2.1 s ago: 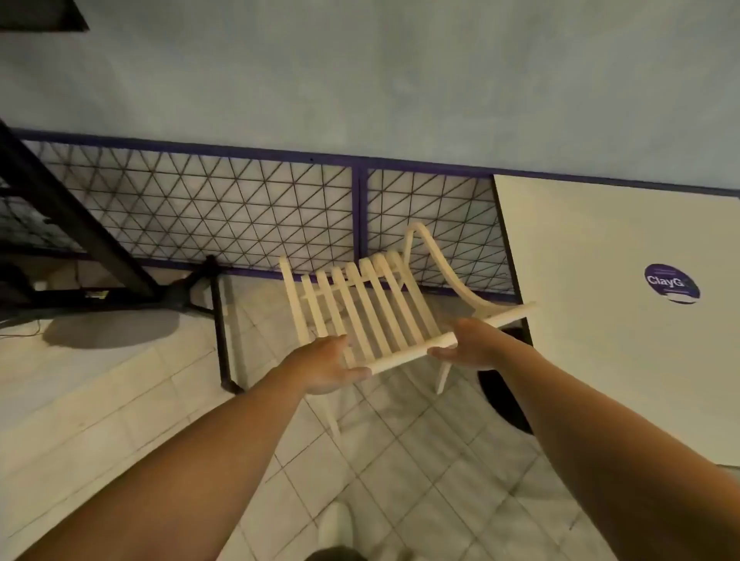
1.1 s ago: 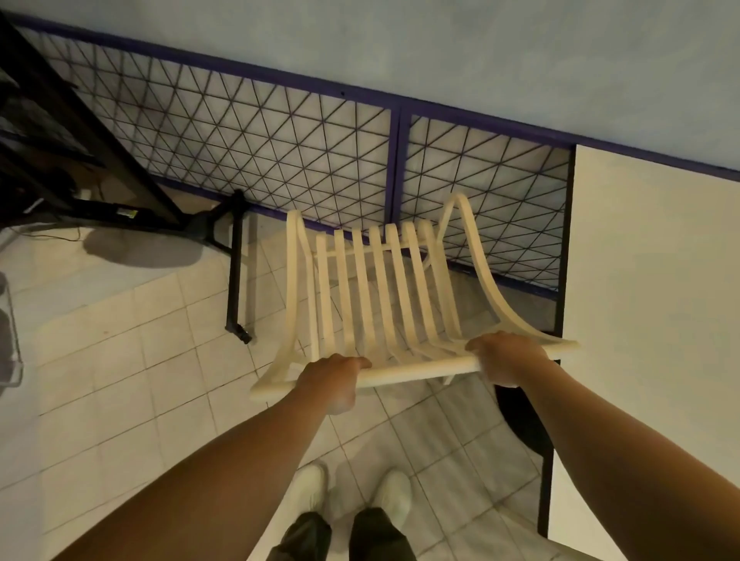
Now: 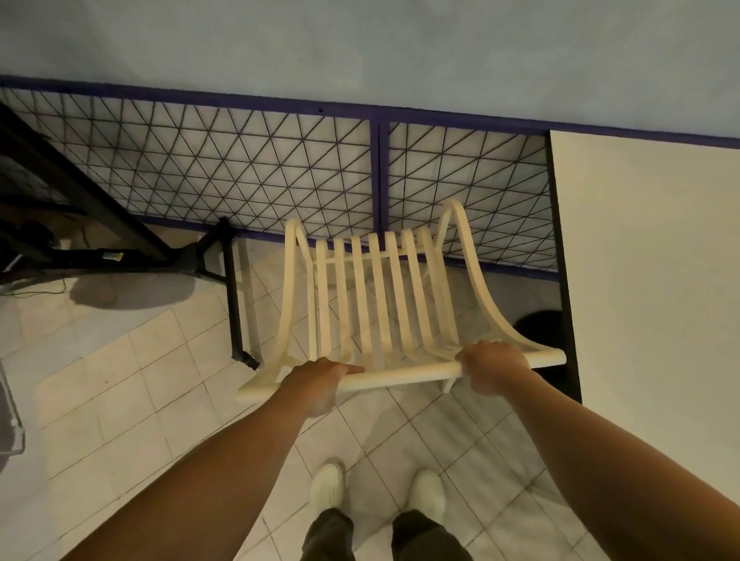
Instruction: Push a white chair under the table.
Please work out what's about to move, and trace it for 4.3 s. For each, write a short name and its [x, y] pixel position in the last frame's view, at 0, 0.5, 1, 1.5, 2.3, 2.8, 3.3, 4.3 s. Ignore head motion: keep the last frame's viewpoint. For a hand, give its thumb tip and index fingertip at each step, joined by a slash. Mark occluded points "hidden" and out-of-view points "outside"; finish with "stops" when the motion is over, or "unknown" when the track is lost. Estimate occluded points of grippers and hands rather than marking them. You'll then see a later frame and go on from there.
white slatted armchair: [384, 315] [353, 312] [345, 308] [341, 309] [344, 310] [334, 338] [322, 355] [323, 357]
left hand: [331, 390]/[366, 361] [279, 376]/[326, 356] [262, 365]/[309, 350] [277, 374]/[308, 350] [259, 361]/[307, 347] [243, 401]/[294, 382] [230, 428]/[280, 404] [231, 424]/[281, 404]
right hand: [474, 379]/[463, 361] [424, 387]/[422, 374] [404, 390]/[402, 378] [413, 395]/[394, 374] [421, 393]/[398, 366] [415, 435]/[391, 404] [398, 465]/[379, 428] [396, 466]/[379, 428]

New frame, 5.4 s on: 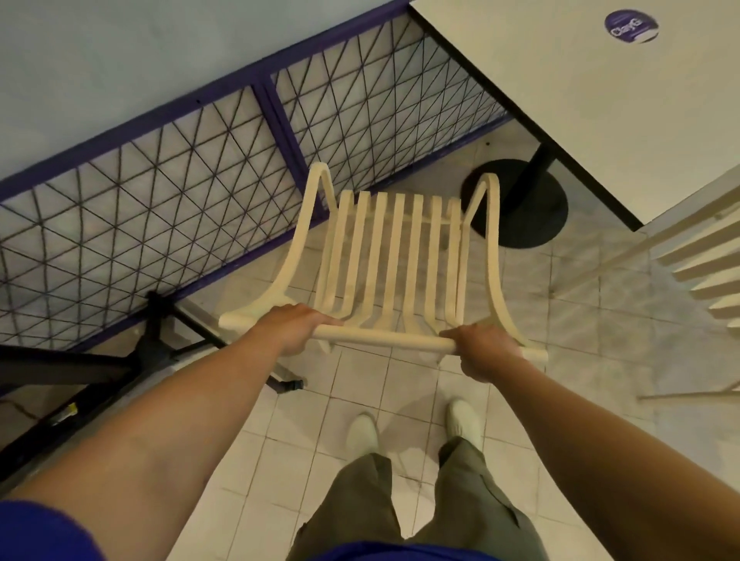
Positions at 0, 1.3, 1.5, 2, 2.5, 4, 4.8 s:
white slatted armchair: [391, 278] [394, 281] [393, 279] [389, 275] [387, 267] [379, 260] [353, 243]
left hand: [297, 330]/[346, 317] [298, 328]/[345, 313] [297, 327]/[345, 314] [279, 297]/[326, 291] [264, 265]/[309, 271] [257, 236]/[300, 250] [227, 204]/[267, 219]
right hand: [459, 351]/[440, 330] [457, 365]/[437, 350] [458, 365]/[436, 343] [424, 364]/[408, 336] [388, 358]/[380, 334] [345, 350]/[344, 319] [299, 313]/[305, 290]

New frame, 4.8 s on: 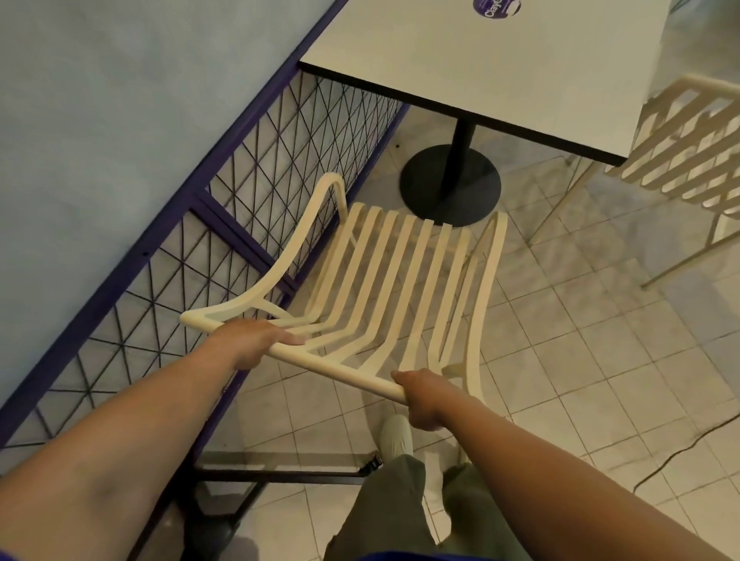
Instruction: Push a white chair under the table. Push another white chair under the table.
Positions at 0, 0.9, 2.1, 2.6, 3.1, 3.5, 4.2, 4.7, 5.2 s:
white slatted armchair: [372, 303] [369, 302] [680, 169] stops
white slatted armchair: [688, 156] [688, 156] [688, 156] [688, 156] [688, 156] [688, 156] [688, 156] [688, 156] outside
left hand: [259, 347]/[309, 337] [251, 342]/[301, 333] [346, 363]/[344, 333] [515, 407]/[504, 370] [735, 466]/[706, 420] outside/[739, 372] outside outside outside
right hand: [411, 413]/[393, 384] [400, 416]/[383, 390] [404, 382]/[412, 353] [564, 414]/[563, 382] outside outside outside outside outside

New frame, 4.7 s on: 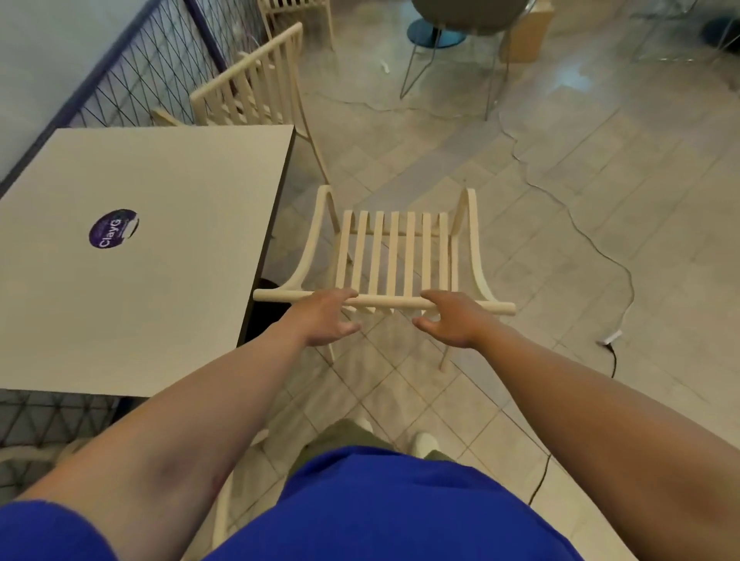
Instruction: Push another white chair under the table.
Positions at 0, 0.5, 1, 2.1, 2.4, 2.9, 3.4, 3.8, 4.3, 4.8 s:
white slatted armchair: [393, 268] [390, 278] [392, 286] [405, 282] [405, 289] [402, 286] [402, 283] [405, 287] [409, 290] [412, 300]
left hand: [362, 323]/[356, 291] [340, 315]/[352, 297] [323, 307]/[360, 294] [395, 318]/[416, 292] [408, 328]/[424, 298] [411, 336]/[423, 305] [406, 328]/[424, 302] [420, 332]/[435, 303] [465, 332]/[464, 298] [489, 338]/[480, 303]
right hand: [414, 317]/[422, 292] [420, 321]/[415, 300] [440, 320]/[411, 300] [503, 281]/[466, 274] [512, 284]/[471, 278] [512, 282]/[477, 278] [519, 279]/[487, 282] [525, 275]/[498, 282] [536, 251]/[514, 262] [540, 244]/[510, 255]

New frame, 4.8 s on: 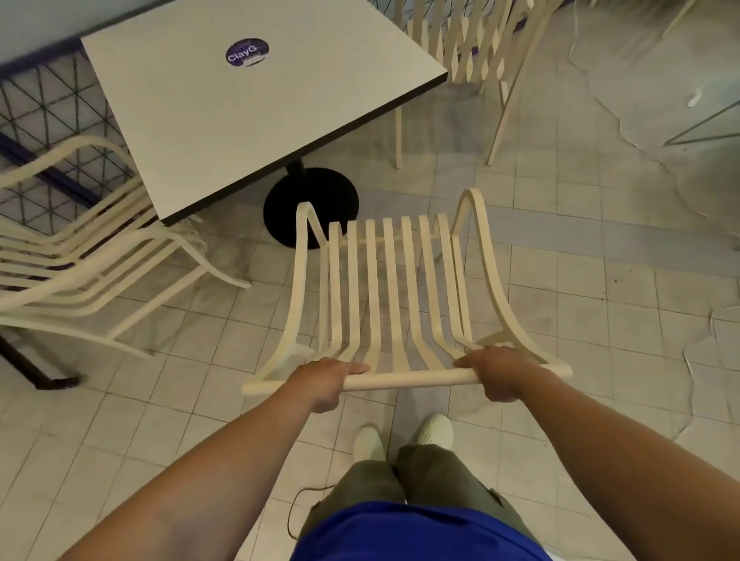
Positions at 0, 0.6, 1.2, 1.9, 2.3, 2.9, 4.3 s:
left hand: [328, 386]/[369, 360] [335, 392]/[366, 360] [356, 396]/[391, 361] [407, 397]/[428, 353] [405, 394]/[425, 355] [427, 395]/[441, 350] [430, 412]/[446, 359]
right hand: [485, 383]/[452, 359] [483, 387]/[455, 364] [510, 366]/[482, 352] [540, 325]/[501, 314] [538, 331]/[502, 319] [558, 311]/[515, 307] [560, 315]/[521, 310]

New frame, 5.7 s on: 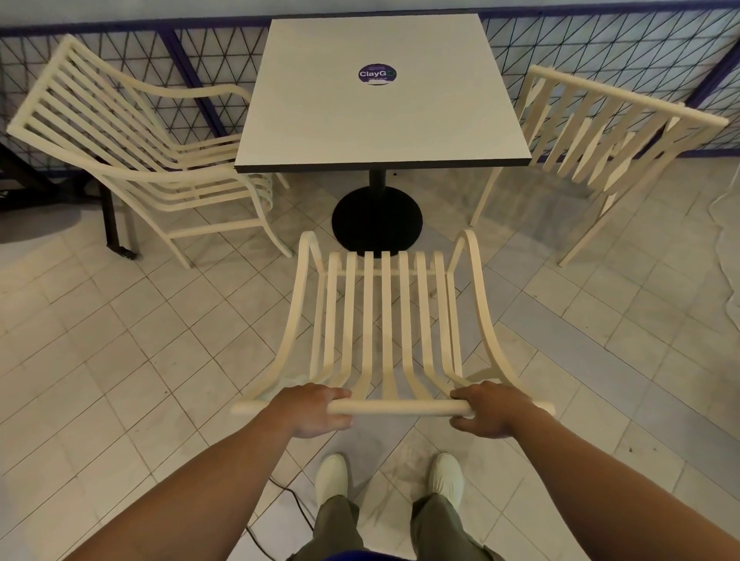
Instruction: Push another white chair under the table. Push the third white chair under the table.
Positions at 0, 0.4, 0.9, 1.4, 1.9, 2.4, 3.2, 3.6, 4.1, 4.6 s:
white slatted armchair: [387, 338] [384, 335] [380, 316] [380, 316] [380, 316] [380, 316] [380, 316] hidden hidden hidden
white slatted armchair: [595, 145] [595, 145] [595, 145] [595, 145] [595, 145] [595, 145] [595, 145] [595, 145] [589, 128] [585, 136]
left hand: [356, 420]/[352, 393] [359, 406]/[352, 376] [453, 413]/[450, 373] [651, 514]/[613, 466] [692, 458]/[651, 426] [695, 310]/[657, 299] [666, 150]/[637, 150] [628, 77]/[613, 79] [588, 98]/[581, 101] [567, 97]/[591, 104]
right hand: [451, 422]/[452, 405] [429, 406]/[441, 376] [507, 430]/[526, 406] [669, 508]/[666, 477] [712, 454]/[701, 429] [734, 313]/[720, 304] [713, 157]/[697, 158] [664, 85]/[662, 88] [637, 106]/[637, 108] [654, 122]/[631, 113]

